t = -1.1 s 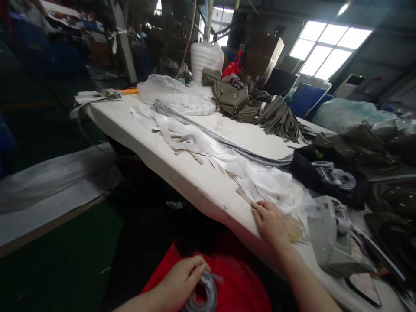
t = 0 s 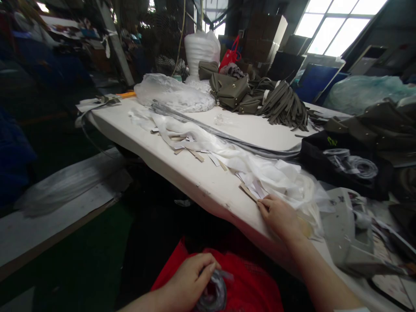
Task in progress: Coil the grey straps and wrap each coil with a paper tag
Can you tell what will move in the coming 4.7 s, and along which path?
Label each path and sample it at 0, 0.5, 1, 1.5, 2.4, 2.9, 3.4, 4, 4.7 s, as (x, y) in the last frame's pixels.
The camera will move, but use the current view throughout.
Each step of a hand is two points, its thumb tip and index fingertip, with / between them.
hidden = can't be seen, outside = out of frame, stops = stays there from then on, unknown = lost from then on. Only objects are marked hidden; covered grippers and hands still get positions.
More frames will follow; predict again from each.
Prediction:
grey strap in clear sleeve: (215, 291) (217, 296) (214, 301) outside (220, 309) (222, 311) outside (242, 272) (249, 259)
white paper tag: hidden hidden outside (244, 306) (224, 280) (225, 275) (212, 288) (234, 269) (242, 263)
left hand: (216, 265)/(218, 276) (218, 270)/(221, 276) (218, 268)/(222, 274) (216, 278)/(219, 291) (222, 289)/(223, 295) (224, 284)/(219, 276) (224, 303)/(222, 286) (243, 270)/(239, 252) (254, 266)/(242, 242)
right hand: (259, 202)/(258, 206) (267, 198)/(264, 199) outside (218, 300)/(220, 298) (222, 270)/(219, 279) (225, 279)/(224, 287) (226, 293)/(218, 291) (372, 273)/(366, 256) (368, 291)/(355, 289)

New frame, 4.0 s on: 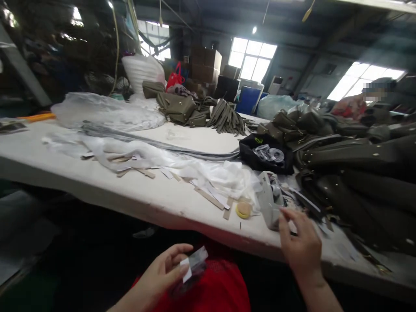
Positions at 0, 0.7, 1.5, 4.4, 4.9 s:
grey strap in clear sleeve: (194, 269) (198, 254) (181, 253) hidden hidden
white paper tag: (186, 270) (192, 260) (177, 260) hidden hidden
left hand: (191, 264)/(193, 253) (199, 256)/(194, 242) (180, 259)/(178, 245) (30, 178)/(101, 178) unknown
right hand: (274, 223)/(272, 213) (276, 237)/(274, 240) (180, 270)/(186, 283) (143, 225)/(138, 227) (162, 246)/(164, 253)

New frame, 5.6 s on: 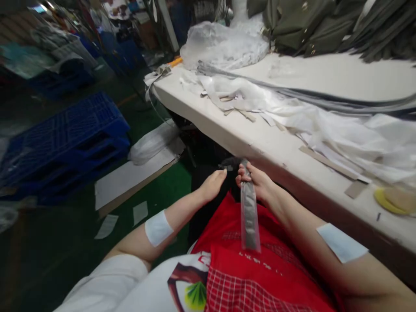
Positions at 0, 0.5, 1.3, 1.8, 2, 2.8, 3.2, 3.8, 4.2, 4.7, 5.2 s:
grey strap in clear sleeve: (247, 195) (246, 192) (254, 207) (253, 178) (250, 176) (254, 170) (255, 160) (233, 153) (254, 166) (221, 147) (238, 169)
left hand: (225, 169)/(228, 177) (246, 195)/(249, 209) (263, 203)/(259, 218) (248, 155)/(253, 160) (243, 139)/(246, 135) (255, 152)/(264, 168) (266, 168)/(261, 163) (224, 138)/(241, 139) (252, 172)/(248, 183) (226, 153)/(233, 144) (230, 150)/(240, 180)
right hand: (247, 164)/(242, 167) (252, 166)/(246, 168) (261, 203)/(249, 196) (253, 200)/(250, 211) (258, 208)/(255, 221) (256, 181)/(250, 191) (283, 180)/(272, 196) (242, 198)/(237, 209) (285, 164)/(281, 162) (245, 208)/(247, 222) (253, 176)/(245, 161)

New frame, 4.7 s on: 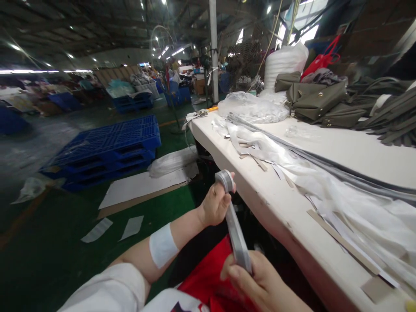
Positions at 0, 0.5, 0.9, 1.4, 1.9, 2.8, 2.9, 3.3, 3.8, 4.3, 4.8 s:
grey strap in clear sleeve: (228, 189) (239, 212) (235, 191) (238, 209) (258, 208) (269, 311) (258, 311) (251, 301) (252, 298) (250, 294) (251, 291)
white paper tag: hidden hidden hidden hidden hidden hidden hidden hidden (334, 219) (327, 226) (297, 261)
left hand: (229, 197)/(238, 188) (235, 193)/(238, 224) (240, 201)/(241, 199) (238, 193)/(236, 223) (259, 200)/(264, 208) (279, 281)/(282, 286) (269, 283)/(268, 292) (260, 273)/(250, 281) (263, 273)/(259, 286) (260, 269)/(258, 282) (258, 265)/(260, 278)
right hand: (236, 257)/(236, 275) (252, 224)/(248, 206) (250, 232)/(244, 240) (265, 221)/(264, 227) (270, 217)/(255, 217) (270, 304)/(264, 296) (268, 306)/(265, 302) (342, 243)/(340, 236) (345, 240)/(343, 242) (349, 250)/(348, 248) (328, 289)/(333, 297)

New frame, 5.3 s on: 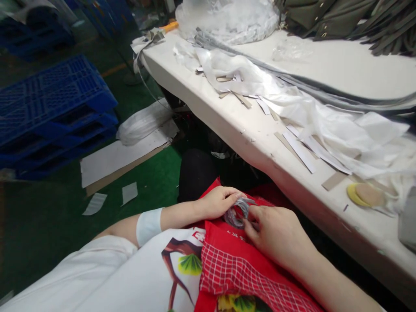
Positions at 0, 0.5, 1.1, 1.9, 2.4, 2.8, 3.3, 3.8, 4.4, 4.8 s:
grey strap in clear sleeve: (237, 213) (237, 214) (244, 222) (245, 221) (246, 221) (242, 218) (281, 208) (291, 194) (286, 192) (269, 185)
white paper tag: hidden hidden (254, 208) (251, 204) (251, 207) (247, 208) (285, 205) (288, 192) (284, 193) (270, 188)
left hand: (243, 195)/(248, 200) (241, 196)/(241, 204) (256, 209)/(252, 217) (252, 206)/(248, 211) (252, 211)/(246, 202) (249, 216)/(248, 211) (296, 202)/(285, 198) (304, 192)/(290, 186) (297, 192)/(285, 185) (277, 188)/(274, 181)
right hand: (249, 219)/(255, 227) (250, 217)/(256, 225) (261, 196)/(257, 211) (256, 200)/(249, 202) (250, 208)/(250, 210) (255, 212)/(248, 209) (316, 228)/(309, 210) outside outside (294, 199)/(282, 204)

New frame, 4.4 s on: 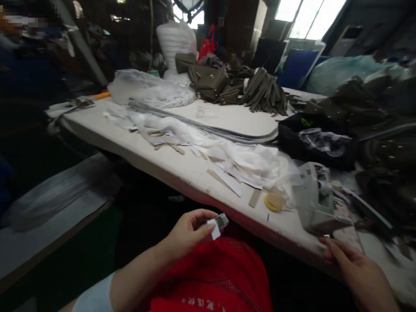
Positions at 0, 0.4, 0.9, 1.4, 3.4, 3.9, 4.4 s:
grey strap in clear sleeve: (216, 227) (204, 225) (198, 223) (204, 216) hidden hidden hidden
white paper tag: (214, 229) (205, 228) (199, 222) (202, 222) hidden hidden hidden
grey strap in clear sleeve: hidden hidden hidden hidden (231, 118) (181, 126) outside
left hand: (219, 224)/(217, 218) (208, 226)/(209, 217) (197, 215)/(203, 214) (199, 218)/(204, 217) unknown
right hand: (321, 237)/(318, 238) (219, 233)/(216, 240) (200, 228)/(205, 243) (199, 224)/(198, 237) (252, 122)/(252, 127) unknown

